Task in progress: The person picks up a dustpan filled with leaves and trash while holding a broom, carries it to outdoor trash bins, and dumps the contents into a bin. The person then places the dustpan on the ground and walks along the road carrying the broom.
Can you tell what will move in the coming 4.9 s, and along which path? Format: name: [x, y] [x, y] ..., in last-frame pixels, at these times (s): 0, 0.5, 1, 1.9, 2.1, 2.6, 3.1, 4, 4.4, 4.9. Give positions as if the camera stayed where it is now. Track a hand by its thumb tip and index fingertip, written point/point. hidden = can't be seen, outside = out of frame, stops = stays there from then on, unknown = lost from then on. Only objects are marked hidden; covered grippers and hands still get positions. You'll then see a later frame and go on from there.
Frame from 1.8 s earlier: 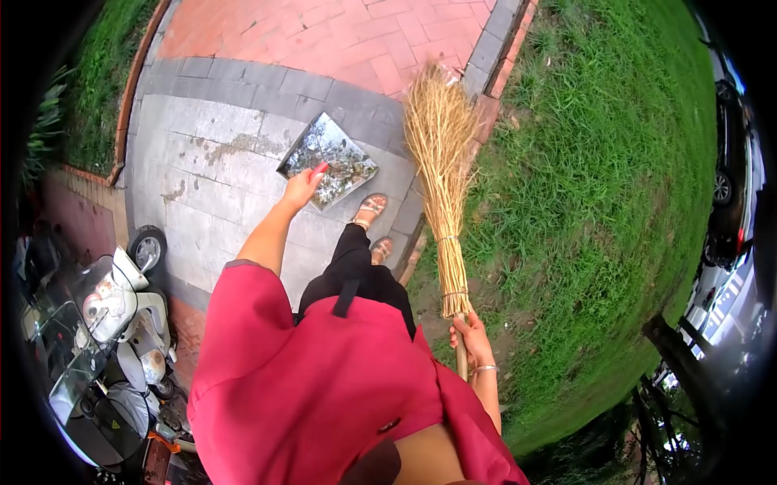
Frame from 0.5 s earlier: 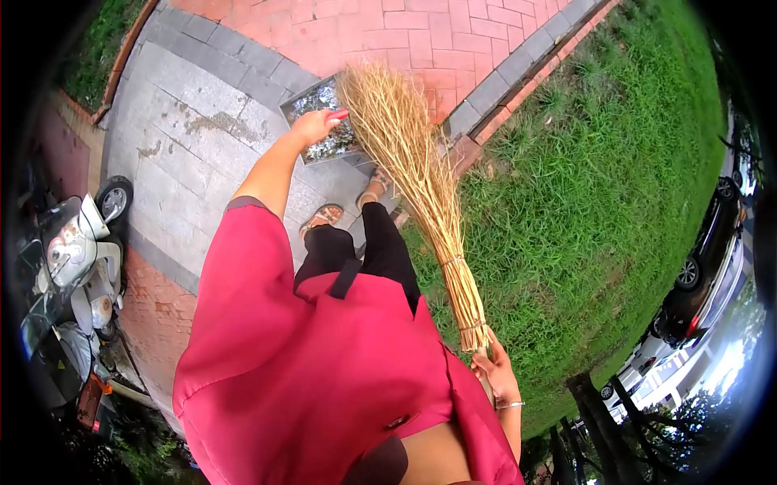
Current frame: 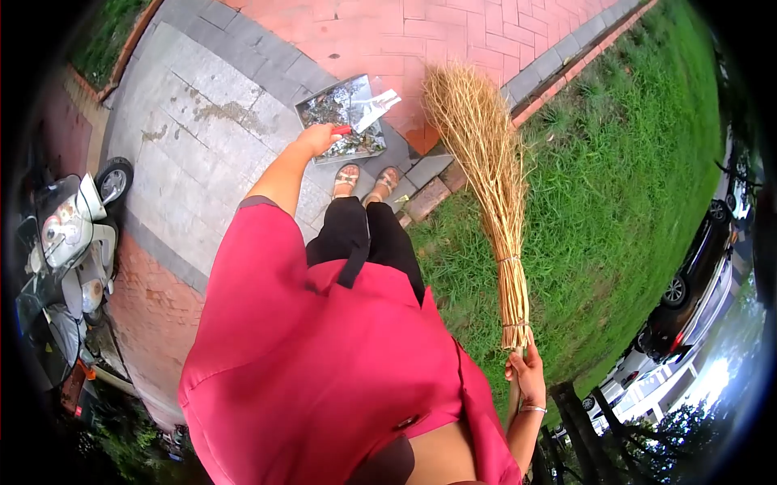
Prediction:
straw broom with bamboo handle: [514, 309] [504, 341] [530, 281] [703, 59] hidden hidden hidden hidden hidden hidden
metal dustpan with red handle: [344, 119] [315, 118] [335, 94] outside outside hidden hidden hidden hidden hidden
left hand: [339, 138]/[331, 132] [337, 147]/[331, 139] [306, 108]/[303, 106] outside outside unknown
right hand: [512, 356]/[525, 330] [518, 408]/[534, 373] [536, 335]/[541, 315] [706, 78]/[703, 75] unknown

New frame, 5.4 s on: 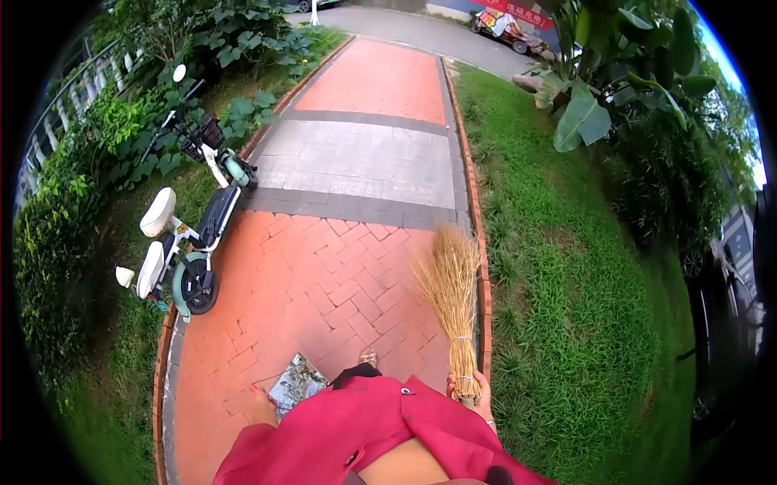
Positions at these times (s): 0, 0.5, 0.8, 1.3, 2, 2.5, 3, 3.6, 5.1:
straw broom with bamboo handle: [463, 373] [486, 225] [465, 156] [442, 101] [438, 65] [435, 50] [439, 44] [432, 36] [422, 22]
metal dustpan with red handle: [297, 383] [319, 255] [334, 200] [351, 138] [371, 90] [378, 80] [387, 62] [392, 54] [391, 36]
left hand: [259, 385]/[261, 392] [285, 261]/[287, 264] [297, 205]/[300, 206] [329, 137]/[331, 137] [351, 86]/[353, 85] [360, 76]/[363, 75] [374, 60]/[377, 59] [381, 51]/[384, 51] [384, 34]/[386, 34]
right hand: [476, 373]/[456, 375] [495, 223]/[479, 223] [473, 154]/[459, 157] [448, 100]/[438, 102] [441, 64]/[435, 65] [438, 49]/[433, 51] [441, 43]/[437, 45] [434, 35]/[430, 36] [424, 21]/[421, 22]

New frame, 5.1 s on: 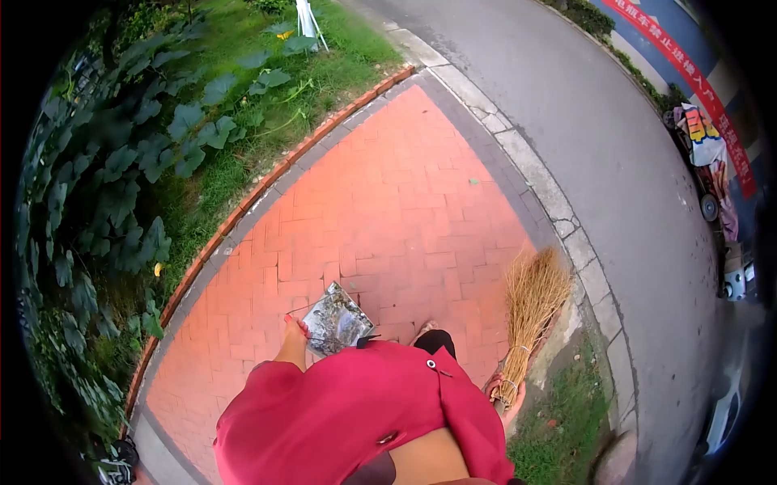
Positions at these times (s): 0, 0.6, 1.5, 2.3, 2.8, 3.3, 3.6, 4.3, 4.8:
straw broom with bamboo handle: [510, 378] [539, 188] [509, 78] [480, 21] [481, 17] [459, 9] [459, 1] [457, 0] outside
metal dustpan with red handle: [335, 320] [379, 210] [415, 106] [411, 39] [399, 27] stops
left hand: [295, 315]/[298, 321] [345, 205]/[349, 207] [397, 100]/[399, 100] [399, 23]/[399, 24] [389, 17]/[389, 18] [398, 22]/[397, 22] [396, 20]/[395, 21] [389, 11]/[389, 12] outside
right hand: [524, 381]/[505, 372] [548, 184]/[534, 182] [511, 77]/[511, 82] [480, 19]/[480, 23] [482, 15]/[479, 19] [460, 9]/[456, 10] [460, 0]/[456, 3] outside/[455, 2] outside

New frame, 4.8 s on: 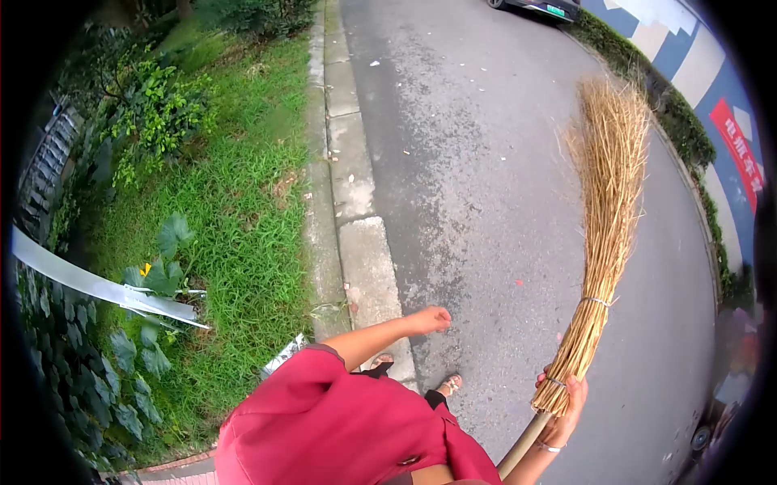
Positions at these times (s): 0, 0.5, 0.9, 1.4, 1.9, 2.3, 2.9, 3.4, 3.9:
straw broom with bamboo handle: [559, 382] [668, 383] [600, 351] [547, 366] [520, 339] [464, 238] [519, 258] [587, 288] [533, 116]
left hand: [446, 326]/[446, 322] [493, 347]/[487, 343] [470, 307]/[455, 326] [393, 242]/[394, 244] [524, 260]/[524, 264] [265, 444]/[249, 434] [254, 239]/[255, 225] [550, 148]/[548, 154] [475, 33]/[477, 46]
right hand: [575, 376]/[567, 362] [666, 373]/[676, 370] [620, 351]/[631, 339] [570, 372]/[564, 371] [531, 360]/[528, 359] [413, 248]/[409, 253] [477, 268]/[473, 270] [550, 302]/[548, 303] [489, 131]/[488, 133]

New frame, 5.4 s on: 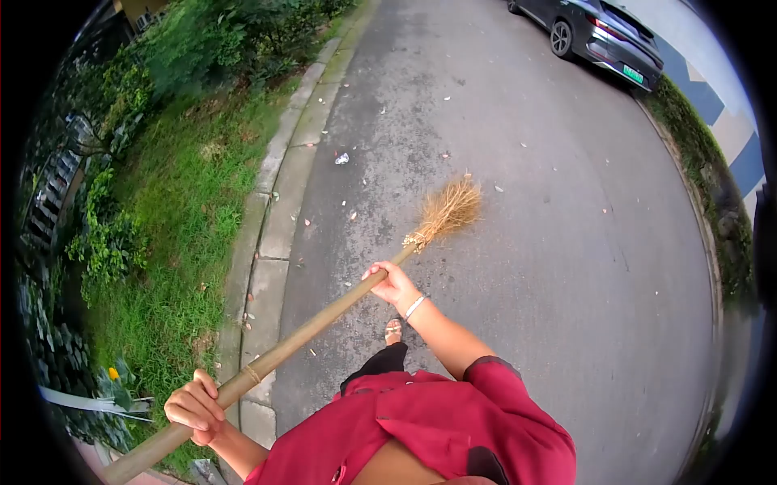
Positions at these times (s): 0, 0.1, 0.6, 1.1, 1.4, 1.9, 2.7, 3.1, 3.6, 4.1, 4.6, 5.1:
straw broom with bamboo handle: [401, 257] [405, 220] [501, 208] [489, 119] [485, 73] [565, 127] [545, 92] [534, 59] [617, 129] [661, 170] [631, 119] [581, 60]
left hand: [198, 429]/[197, 420] [195, 398]/[189, 386] [340, 154]/[343, 157] [373, 46]/[369, 58] [409, 21]/[401, 28] [463, 66]/[465, 68] [512, 26]/[514, 36] [537, 24]/[528, 31] [531, 54]/[533, 58] [636, 114]/[636, 118] [603, 67]/[607, 73] [604, 51]/[602, 57]
right hand: [376, 265]/[377, 268] [380, 238]/[381, 241] [493, 232]/[492, 234] [450, 142]/[451, 143] [453, 89]/[454, 91] [550, 150]/[549, 150] [519, 100]/[520, 101] [516, 67]/[516, 67] [598, 133]/[597, 133] [656, 205]/[655, 204] [609, 120]/[609, 121] [567, 65]/[568, 67]

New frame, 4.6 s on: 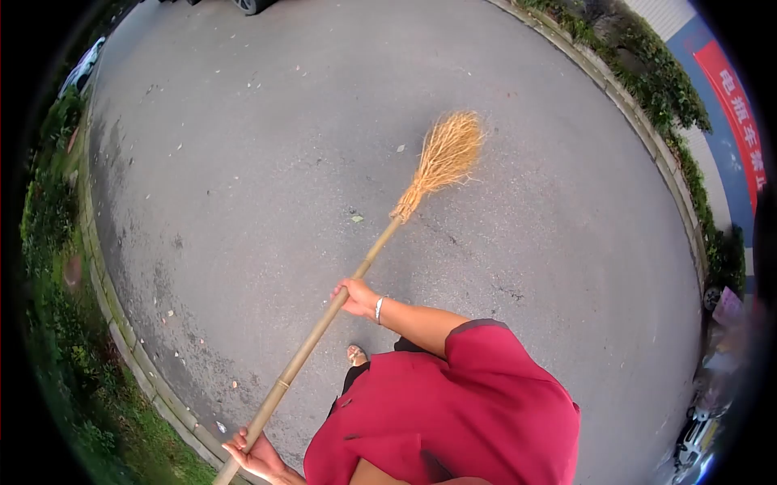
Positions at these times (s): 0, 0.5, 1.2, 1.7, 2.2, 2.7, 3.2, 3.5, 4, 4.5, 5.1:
straw broom with bamboo handle: [380, 242] [172, 267] [224, 138] [143, 136] [90, 208] [128, 228] [130, 280] [99, 303] [85, 350] [117, 375] [123, 433]
left hand: [224, 447]/[242, 449] outside [138, 197]/[143, 200] [95, 218]/[101, 219] [74, 274]/[83, 275] [91, 308]/[95, 309] [77, 293]/[81, 297] [78, 391]/[81, 393] [94, 444]/[100, 445] [125, 459]/[129, 458] outside
right hand: [338, 284]/[340, 285] [184, 320]/[187, 320] [280, 129]/[279, 129] [160, 166]/[161, 165] [108, 232]/[110, 230] [175, 192]/[174, 197] [191, 261]/[193, 260] [131, 307]/[131, 307] [101, 356]/[102, 356] [143, 347]/[143, 349] [142, 426]/[143, 427]

